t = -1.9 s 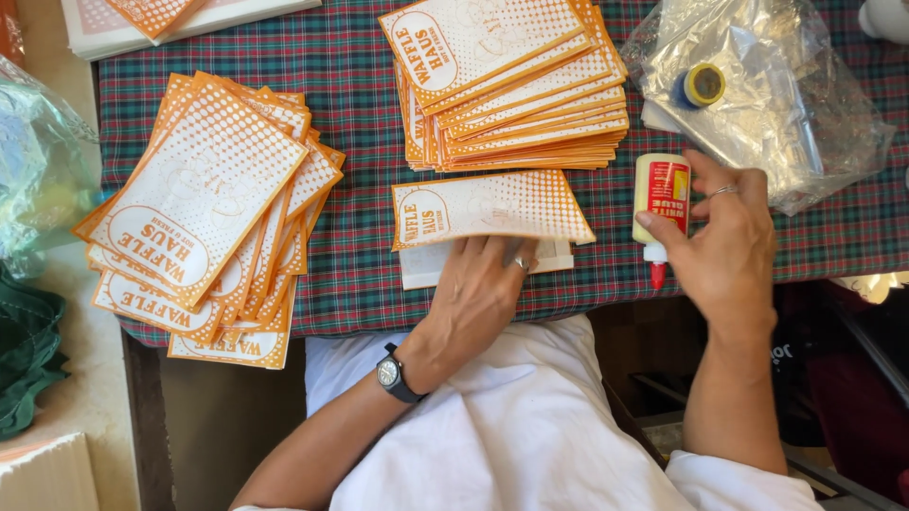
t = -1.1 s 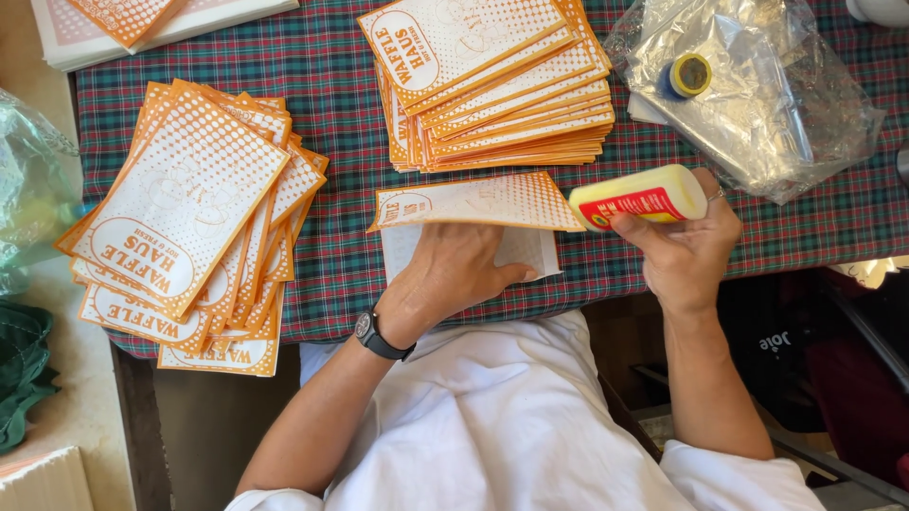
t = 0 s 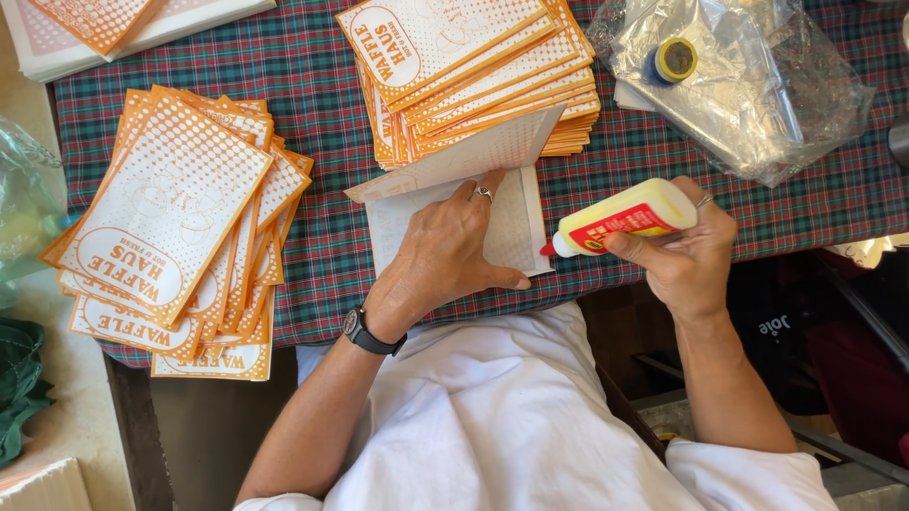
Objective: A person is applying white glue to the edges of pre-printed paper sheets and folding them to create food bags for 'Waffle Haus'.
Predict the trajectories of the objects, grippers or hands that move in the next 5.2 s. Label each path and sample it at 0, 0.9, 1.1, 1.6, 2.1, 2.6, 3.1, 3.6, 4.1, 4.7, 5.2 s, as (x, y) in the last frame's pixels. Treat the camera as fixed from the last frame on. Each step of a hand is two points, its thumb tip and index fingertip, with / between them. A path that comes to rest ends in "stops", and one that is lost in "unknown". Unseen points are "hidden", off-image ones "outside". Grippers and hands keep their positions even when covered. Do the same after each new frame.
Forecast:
white glue bottle with red nozzle: (625, 220) (579, 253) (499, 270) (544, 245) (610, 195) stops
orange and white Waffle Haus paper bag: (457, 202) (456, 215) (454, 216) (442, 202) (453, 229) (452, 229) (454, 228) (452, 227) (449, 226) (453, 245) (72, 153)
orange and white Waffle Haus paper bag: (440, 26) (440, 26) (440, 26) (440, 26) (440, 26) (440, 26) (440, 26) (440, 26) (440, 26) (425, 28) (451, 217)
left hand: (524, 287)/(500, 166) (498, 251)/(478, 232) (495, 199)/(474, 231) (490, 234)/(496, 230) (415, 301)/(410, 298) (403, 288)/(413, 276) (408, 286)/(413, 276) (435, 279)/(403, 287) (394, 216)/(393, 176) (455, 290)/(479, 250) (46, 219)/(67, 193)
right hand: (606, 239)/(641, 215) (565, 274)/(595, 247) (487, 292)/(507, 254) (549, 273)/(569, 224) (624, 193)/(621, 213) (533, 264)/(524, 268) (533, 260)/(525, 260) (540, 265)/(521, 175) (535, 266)/(514, 173) (525, 52)/(458, 12) (520, 244)/(491, 235)

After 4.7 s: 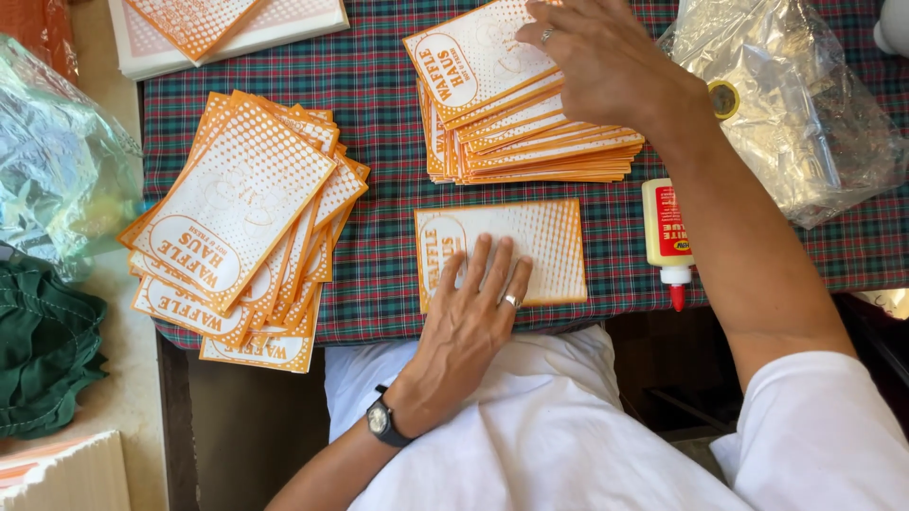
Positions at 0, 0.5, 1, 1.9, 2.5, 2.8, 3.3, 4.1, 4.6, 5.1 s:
white glue bottle with red nozzle: (668, 227) (668, 227) (668, 227) (659, 224) (688, 216) (660, 219) (662, 211) (675, 271) (533, 296) (631, 265)
orange and white Waffle Haus paper bag: (501, 253) (185, 140) (186, 200) stops
orange and white Waffle Haus paper bag: (490, 51) (509, 224) (506, 241) (511, 247) (500, 246) stops
left hand: (498, 296)/(525, 259) (160, 194)/(175, 174) (504, 304)/(499, 265) (550, 271)/(537, 261) (565, 290)/(526, 228) (560, 298)/(525, 226) (549, 314)/(526, 198) (552, 287)/(513, 269) (537, 208)/(536, 246) (542, 270)/(553, 257)
right hand: (580, 79)/(521, 38) (569, 256)/(542, 245) (621, 271)/(590, 234) (653, 241)/(681, 197) (674, 241)/(721, 207) (656, 239)/(692, 222) (656, 232)/(688, 212) (666, 297)/(701, 280) (538, 318)/(559, 288) (667, 285)/(695, 233)

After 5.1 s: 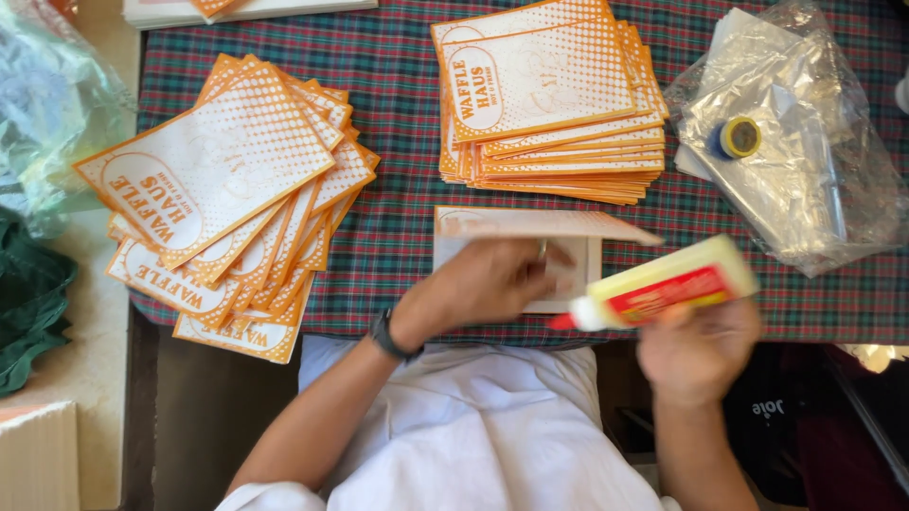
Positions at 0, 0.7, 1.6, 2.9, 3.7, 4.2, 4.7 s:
white glue bottle with red nozzle: (660, 288) (700, 247) stops
orange and white Waffle Haus paper bag: (520, 250) (523, 255) (521, 255) (515, 260) (279, 171) (265, 166) (265, 166)
orange and white Waffle Haus paper bag: (538, 77) (538, 77) (538, 77) (538, 77) (554, 197) (528, 249) (532, 248)
left hand: (557, 280)/(568, 268) (441, 306)/(470, 300) (456, 302)/(468, 299) (498, 275)/(434, 195) (215, 182)/(191, 113) (530, 309)/(537, 258) (529, 305)/(531, 248)
right hand: (678, 310)/(710, 263) (592, 315)/(591, 303) (587, 304)/(589, 296) (587, 324)/(581, 221) (609, 244)/(580, 227) (624, 283)/(602, 249) (613, 274)/(585, 259)

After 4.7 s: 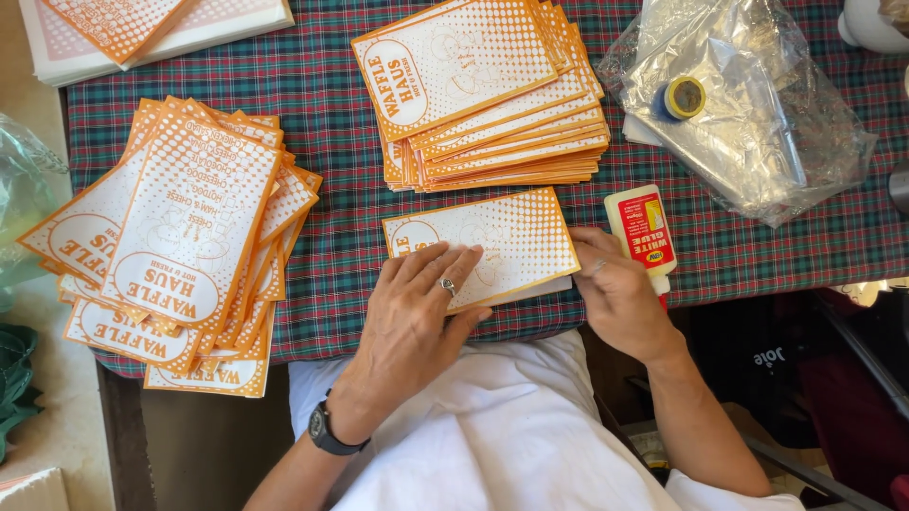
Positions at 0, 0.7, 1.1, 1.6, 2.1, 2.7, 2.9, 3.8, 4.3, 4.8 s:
white glue bottle with red nozzle: (641, 233) (641, 233) (641, 233) (641, 233) (652, 217) (621, 173) (627, 201) (641, 270) (494, 301) (645, 213)
orange and white Waffle Haus paper bag: (481, 251) (473, 249) (474, 248) (472, 249) (476, 241) (468, 238) (468, 238) (465, 220) (467, 203) (455, 223)
left hand: (490, 308)/(482, 251) (526, 242)/(544, 216) (550, 291)/(542, 208) (546, 300)/(541, 203) (547, 299)/(520, 184) (541, 313)/(517, 179) (537, 318)/(516, 178) (512, 289)/(518, 193) (501, 212)/(519, 207) (523, 268)/(512, 265)
right hand: (574, 262)/(542, 252) (562, 289)/(553, 268) (575, 277)/(564, 267) (639, 243)/(691, 187) (626, 243)/(672, 208) (590, 190)/(632, 167) (607, 225)/(644, 200) (621, 288)/(664, 265) (474, 323)/(500, 285) (640, 215)/(684, 174)

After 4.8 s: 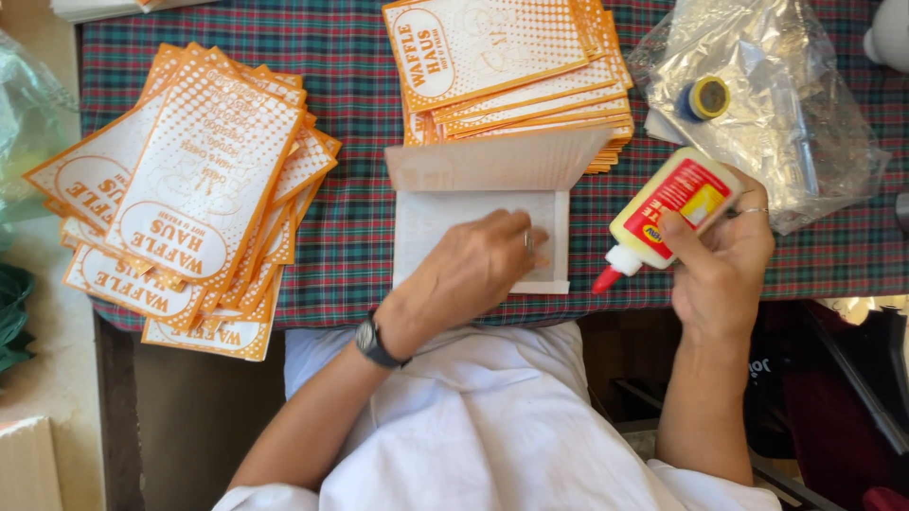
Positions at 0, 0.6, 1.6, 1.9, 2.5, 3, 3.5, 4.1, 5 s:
orange and white Waffle Haus paper bag: (483, 206) (503, 232) (502, 238) (491, 240) (482, 240) (481, 243) (222, 164) (220, 176) (220, 176)
orange and white Waffle Haus paper bag: (486, 43) (486, 43) (486, 43) (486, 43) (486, 43) (493, 32) (508, 233) stops
left hand: (545, 258)/(534, 254) (447, 291)/(461, 288) (449, 294)/(452, 288) (470, 290)/(434, 300) (411, 204)/(403, 186) (507, 345)/(520, 251) (163, 169)/(135, 134) (508, 289)/(497, 222) (554, 241)/(546, 215)
right hand: (666, 214)/(712, 177) (580, 280)/(569, 287) (570, 282)/(562, 279) (565, 295)/(562, 204) (563, 292)/(559, 197) (575, 79)/(527, 43) (570, 282)/(538, 257) (618, 252)/(594, 230) (673, 233)/(702, 203)

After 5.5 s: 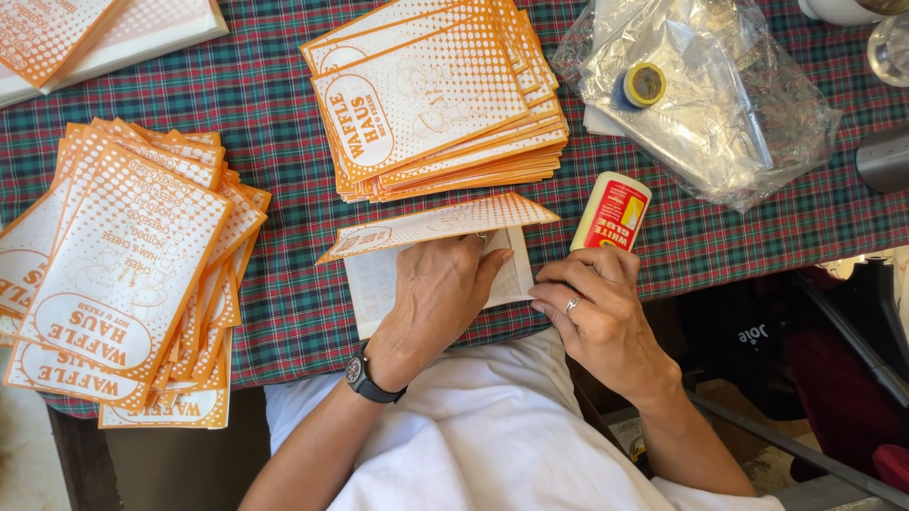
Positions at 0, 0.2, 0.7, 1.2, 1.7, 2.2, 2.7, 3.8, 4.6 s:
white glue bottle with red nozzle: (611, 220) (611, 220) (602, 219) (603, 213) (590, 192) (621, 275) (644, 269) (594, 273) (515, 280)
left hand: (508, 248)/(479, 246) (516, 264)/(480, 239) (522, 292)/(481, 236) (514, 299)/(479, 187) (515, 315)/(482, 190) (513, 314)/(471, 222) (508, 278)/(456, 261) (470, 283)/(465, 256) (473, 242)/(487, 223)
right hand: (533, 296)/(527, 294) (533, 296)/(529, 304) (601, 239)/(662, 183) (597, 233)/(632, 202) (580, 209)/(613, 186) (614, 298)/(647, 265) (642, 290)/(679, 255) (590, 293)/(622, 268) (520, 291)/(542, 242)

